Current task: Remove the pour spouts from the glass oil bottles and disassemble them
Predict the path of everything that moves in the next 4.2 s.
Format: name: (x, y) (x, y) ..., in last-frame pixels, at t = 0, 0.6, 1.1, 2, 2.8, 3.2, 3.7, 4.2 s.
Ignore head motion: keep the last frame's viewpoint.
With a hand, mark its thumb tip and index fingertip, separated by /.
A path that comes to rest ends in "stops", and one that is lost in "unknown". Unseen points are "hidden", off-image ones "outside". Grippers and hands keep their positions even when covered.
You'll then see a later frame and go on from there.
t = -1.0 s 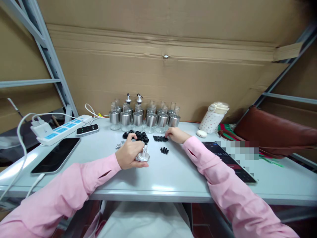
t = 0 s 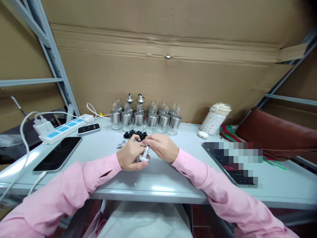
silver pour spout: (145, 156) (143, 154) (145, 154) (145, 150) (146, 149) (151, 142) (153, 140) (153, 139)
left hand: (147, 162)/(145, 158) (146, 161)/(142, 157) (151, 164)/(140, 156) (149, 154)/(140, 152) (151, 155)/(142, 152) (97, 140)/(86, 131) unknown
right hand: (148, 145)/(142, 143) (150, 146)/(144, 145) (150, 145)/(147, 144) (152, 142)/(151, 146) (152, 143)/(151, 145) (159, 137)/(157, 140) (161, 135)/(160, 139) (161, 134)/(160, 137)

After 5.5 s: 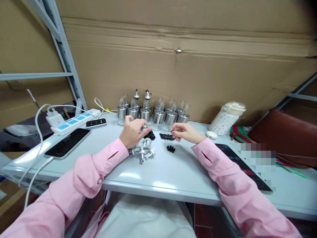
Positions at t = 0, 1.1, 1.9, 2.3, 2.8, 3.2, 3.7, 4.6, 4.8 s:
silver pour spout: (144, 128) (148, 133) (153, 134) (156, 137) (158, 131) (158, 133) (160, 134) (156, 130) (157, 134)
small black spout plug: (172, 133) (168, 144) hidden hidden hidden hidden hidden hidden hidden
left hand: (151, 127)/(146, 128) (154, 131)/(150, 133) (157, 138)/(157, 135) (158, 145)/(168, 127) (157, 137)/(161, 124) (156, 136)/(158, 130) (154, 135)/(154, 131) (157, 136)/(153, 130) (159, 145)/(153, 134)
right hand: (170, 134)/(171, 133) (170, 144)/(167, 145) (161, 136)/(159, 132) (155, 142)/(156, 137) (159, 137)/(160, 130) (160, 139)/(158, 130) (165, 139)/(159, 133) (154, 119)/(160, 132) (152, 126)/(160, 134)

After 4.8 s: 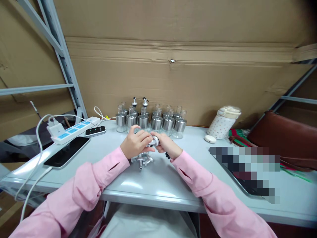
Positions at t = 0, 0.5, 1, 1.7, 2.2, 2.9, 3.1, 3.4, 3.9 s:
silver pour spout: (155, 141) (154, 147) (151, 145) (150, 145) (152, 143) (149, 140) (146, 134) (151, 137) (149, 140)
black spout stopper: hidden hidden hidden hidden hidden (154, 140) (151, 134) (156, 137) (152, 140)
left hand: (156, 151)/(151, 141) (157, 160)/(145, 150) (155, 148)/(143, 148) (153, 145)/(144, 149) (151, 140)/(145, 148) (152, 129)/(140, 147) (147, 125)/(139, 142) (150, 141)/(146, 139) (148, 138)/(143, 142)
right hand: (150, 132)/(158, 141) (145, 139)/(155, 146) (145, 135)/(154, 146) (145, 135)/(156, 147) (153, 131)/(158, 149) (150, 140)/(154, 144) (150, 136)/(149, 136) (155, 132)/(155, 141) (151, 131)/(156, 148)

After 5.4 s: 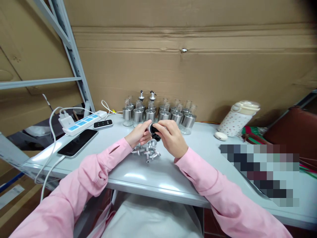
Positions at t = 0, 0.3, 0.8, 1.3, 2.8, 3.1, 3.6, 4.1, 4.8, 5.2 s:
silver pour spout: (151, 129) (150, 130) (152, 128) (157, 135) hidden hidden hidden hidden hidden hidden
black spout stopper: (154, 128) (153, 130) (158, 128) (176, 119) (157, 126) (148, 120) (144, 126) stops
left hand: (152, 117)/(144, 134) (152, 119)/(141, 134) (154, 116)/(143, 133) (157, 130)/(152, 138) (154, 131)/(156, 130) (146, 124)/(146, 122) (141, 127)/(142, 128) stops
right hand: (157, 131)/(151, 127) (158, 132)/(151, 129) (157, 130)/(157, 126) (176, 116)/(174, 124) (159, 130)/(157, 126) (165, 129)/(160, 127) (163, 140)/(158, 142) (162, 141)/(157, 143) stops

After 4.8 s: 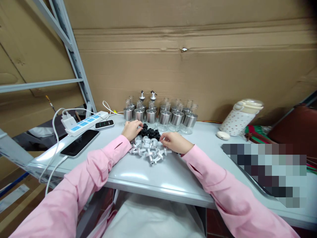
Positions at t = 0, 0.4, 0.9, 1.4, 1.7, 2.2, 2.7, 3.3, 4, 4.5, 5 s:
pile of silver pour spouts: (150, 149) (150, 149) (150, 149) (150, 149) (150, 149) (154, 148) (155, 149) stops
left hand: (142, 128)/(142, 128) (142, 128)/(143, 127) (142, 128)/(142, 127) (142, 128)/(142, 127) (148, 126)/(146, 127) (159, 155)/(160, 144) (157, 160)/(160, 145) (159, 156)/(162, 143) stops
right hand: (163, 141)/(160, 143) (162, 140)/(160, 142) (162, 140)/(160, 143) (162, 140)/(161, 142) (159, 139)/(161, 141) (159, 158)/(157, 145) (164, 154)/(156, 143) (165, 153)/(159, 143) (158, 161)/(156, 144) (162, 159)/(158, 144) (165, 152)/(158, 141)

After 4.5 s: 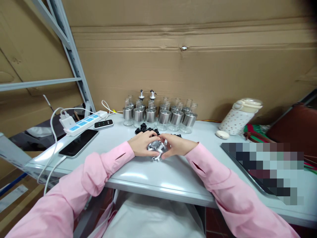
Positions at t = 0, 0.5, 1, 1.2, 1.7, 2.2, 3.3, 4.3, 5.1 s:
pile of silver pour spouts: (157, 148) (157, 148) (156, 147) (155, 150) (150, 145) stops
steel-sleeved glass oil bottle with spout: (152, 106) (152, 106) (152, 106) (152, 106) (152, 106) hidden (173, 163) (170, 159) (170, 157)
left hand: (159, 156)/(162, 142) (159, 154)/(161, 143) (159, 154)/(161, 142) (159, 148)/(160, 139) (153, 135)/(154, 132) (150, 133)/(155, 130) (169, 181)/(164, 155) (168, 178)/(182, 160) (167, 174)/(176, 158)
right hand: (162, 159)/(158, 143) (164, 152)/(158, 141) (164, 140)/(161, 132) (164, 111)/(163, 110) (152, 94)/(152, 93) unknown

